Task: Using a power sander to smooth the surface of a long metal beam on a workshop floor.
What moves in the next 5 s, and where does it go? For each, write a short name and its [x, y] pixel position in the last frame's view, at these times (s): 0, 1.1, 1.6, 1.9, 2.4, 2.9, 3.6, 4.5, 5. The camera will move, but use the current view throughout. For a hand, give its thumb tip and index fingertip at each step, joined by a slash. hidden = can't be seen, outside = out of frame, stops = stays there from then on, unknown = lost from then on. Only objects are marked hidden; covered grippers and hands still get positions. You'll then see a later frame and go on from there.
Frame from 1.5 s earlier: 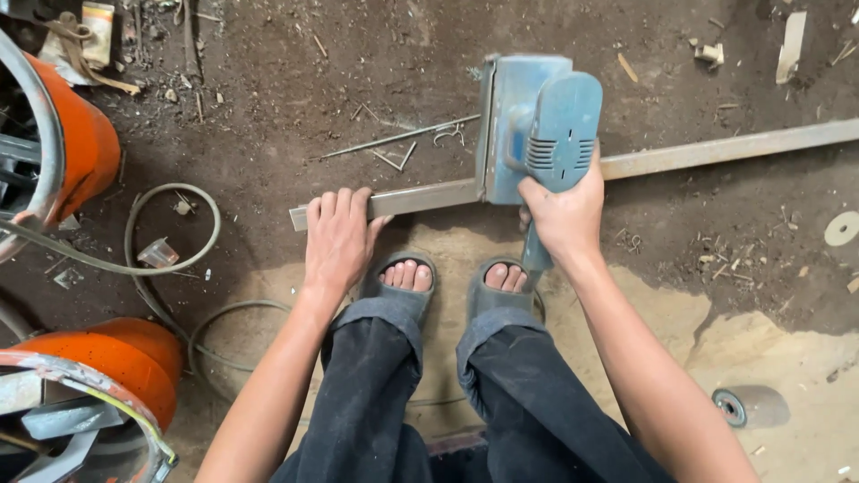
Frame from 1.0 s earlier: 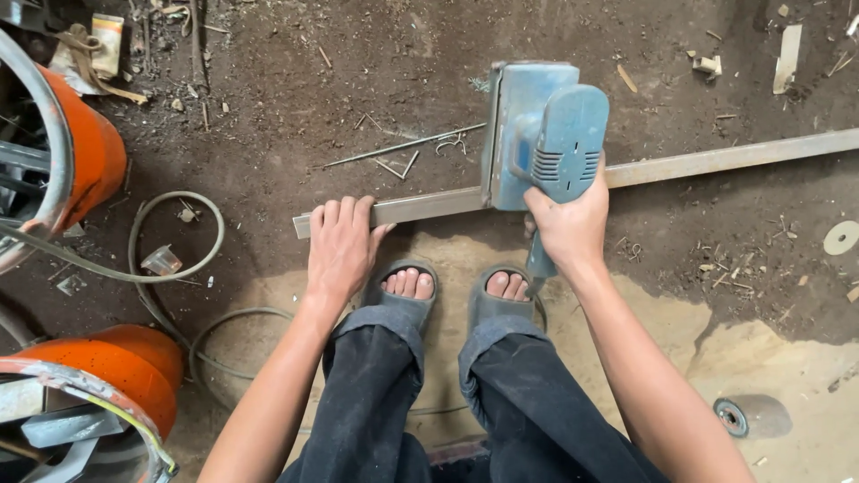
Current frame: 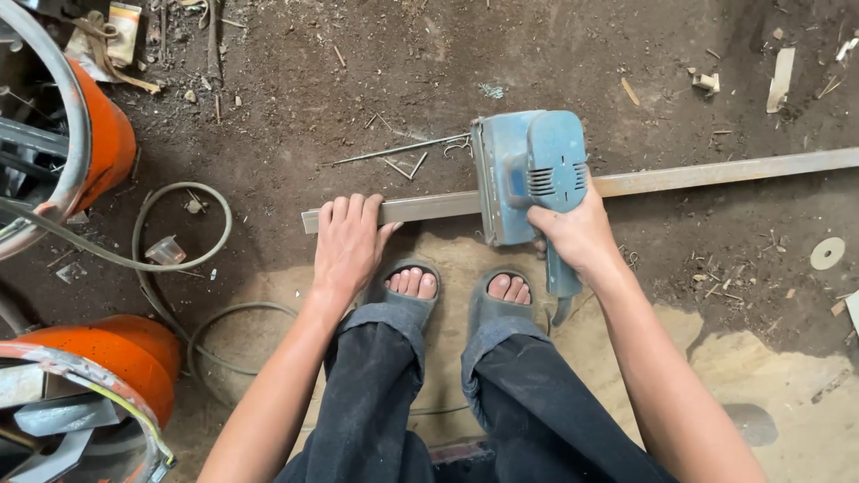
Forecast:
blue power sander: [536, 180] [555, 188] [544, 183] [514, 179] [493, 180] [577, 171] [557, 169] [551, 169] [618, 167]
right hand: [533, 214]/[545, 189] [529, 259]/[539, 265] [524, 240]/[534, 260] [502, 245]/[509, 262] [496, 243]/[501, 261] [566, 223]/[567, 241] [545, 227]/[546, 245] [539, 227]/[543, 243] [597, 221]/[596, 236]

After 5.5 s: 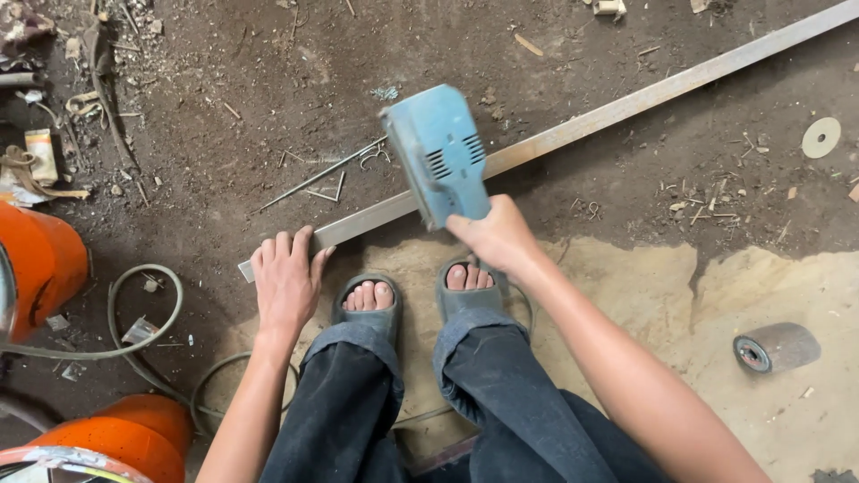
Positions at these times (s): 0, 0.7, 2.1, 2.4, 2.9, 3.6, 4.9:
blue power sander: [439, 157] [481, 138] [412, 159] [369, 176] [359, 193] [355, 198] [367, 158]
left hand: [330, 252]/[309, 231] [329, 252]/[308, 232] [329, 250]/[310, 229] [333, 252]/[308, 224] [389, 251]/[322, 169] [386, 250]/[324, 166] [382, 213]/[329, 132]
right hand: [442, 223]/[456, 233] [488, 197]/[498, 211] [423, 220]/[436, 234] [391, 238]/[402, 253] [379, 260]/[393, 274] [367, 258]/[387, 273] [376, 227]/[386, 239]

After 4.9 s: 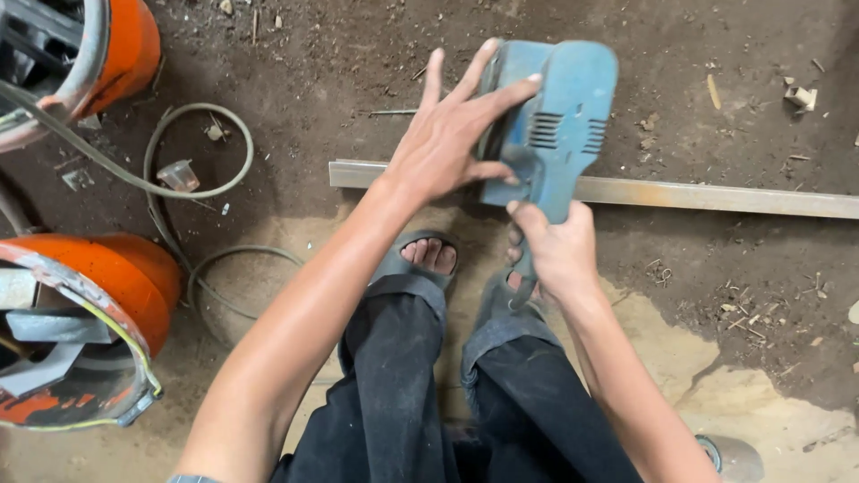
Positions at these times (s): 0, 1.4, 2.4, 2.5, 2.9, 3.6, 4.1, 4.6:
blue power sander: [553, 129] [552, 129] [564, 128] [564, 129] [570, 132] [578, 136] stops
left hand: [516, 188]/[535, 80] [517, 185]/[532, 92] [526, 184]/[545, 84] [529, 185]/[545, 88] [533, 182]/[555, 95] [525, 176]/[565, 98] [532, 180]/[564, 90] [537, 186]/[575, 92]
right hand: [515, 202]/[520, 220] [504, 210]/[510, 231] [516, 209]/[521, 236] [518, 213]/[520, 237] [518, 216]/[520, 242] [523, 219]/[523, 239] [527, 219]/[529, 246] [534, 219]/[537, 246]

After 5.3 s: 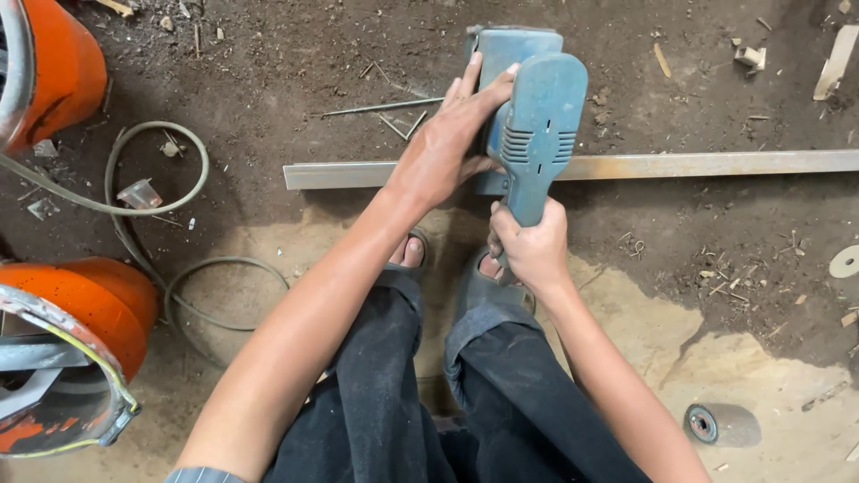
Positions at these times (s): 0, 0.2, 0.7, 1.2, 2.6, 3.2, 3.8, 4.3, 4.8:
blue power sander: [533, 119] [537, 114] [537, 123] [518, 135] [493, 143] [554, 146] [619, 145] [563, 140] [527, 139]
left hand: [495, 169]/[514, 81] [488, 169]/[520, 79] [497, 175]/[521, 87] [491, 183]/[501, 87] [377, 163]/[353, 169] stops
right hand: [497, 204]/[503, 235] [495, 202]/[504, 226] [501, 207]/[502, 229] [492, 203]/[499, 222] [483, 188]/[485, 204] [537, 185]/[535, 200] [598, 180]/[593, 191] [545, 174]/[544, 192] [518, 175]/[518, 196]

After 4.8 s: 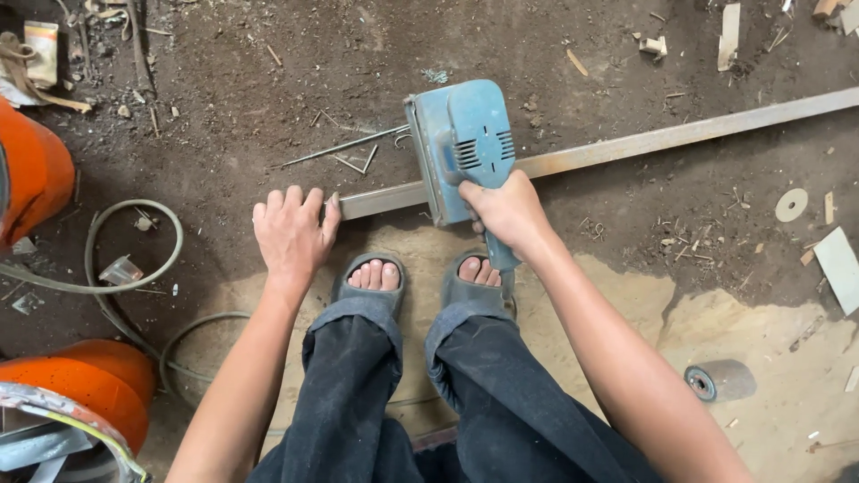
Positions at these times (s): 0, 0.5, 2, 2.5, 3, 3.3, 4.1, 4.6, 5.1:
blue power sander: [464, 153] [517, 143] [549, 139] [488, 150] [512, 146] [563, 139] [475, 159] [564, 141] [569, 146]
left hand: [336, 198]/[314, 208] [334, 197]/[314, 207] [333, 197]/[314, 206] [331, 196]/[312, 208] [333, 195]/[311, 208] [333, 196]/[312, 208] [357, 226]/[333, 194] [364, 243]/[337, 189] [363, 256]/[340, 187]
right hand: [463, 186]/[468, 204] [508, 176]/[508, 195] [535, 166]/[534, 181] [476, 182]/[487, 199] [505, 174]/[514, 193] [555, 169]/[553, 186] [474, 199]/[487, 206] [553, 166]/[555, 185] [558, 176]/[556, 194]

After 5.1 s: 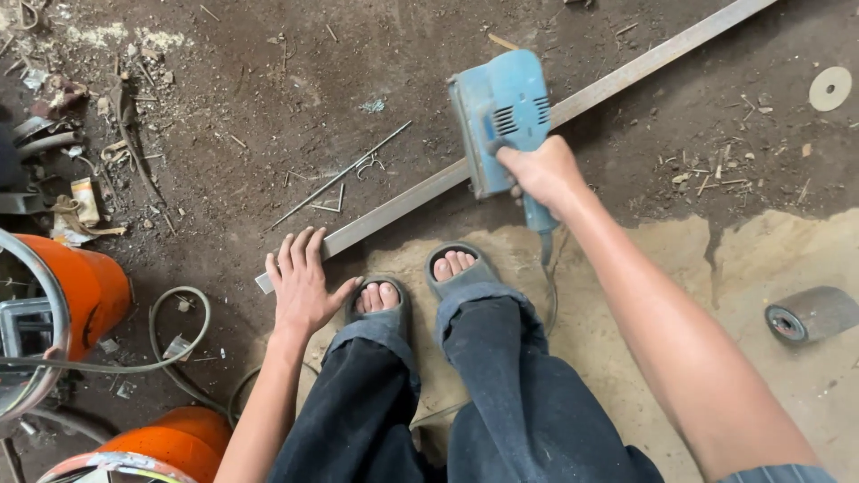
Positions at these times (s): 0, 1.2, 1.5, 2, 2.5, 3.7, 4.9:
blue power sander: [502, 123] [522, 108] [514, 114] [439, 135] [521, 100] [483, 109] [498, 99]
right hand: [501, 155]/[509, 172] [521, 138]/[524, 153] [511, 144]/[515, 161] [440, 165]/[449, 182] [499, 120]/[504, 139] [460, 146]/[468, 170] [474, 137]/[480, 163]

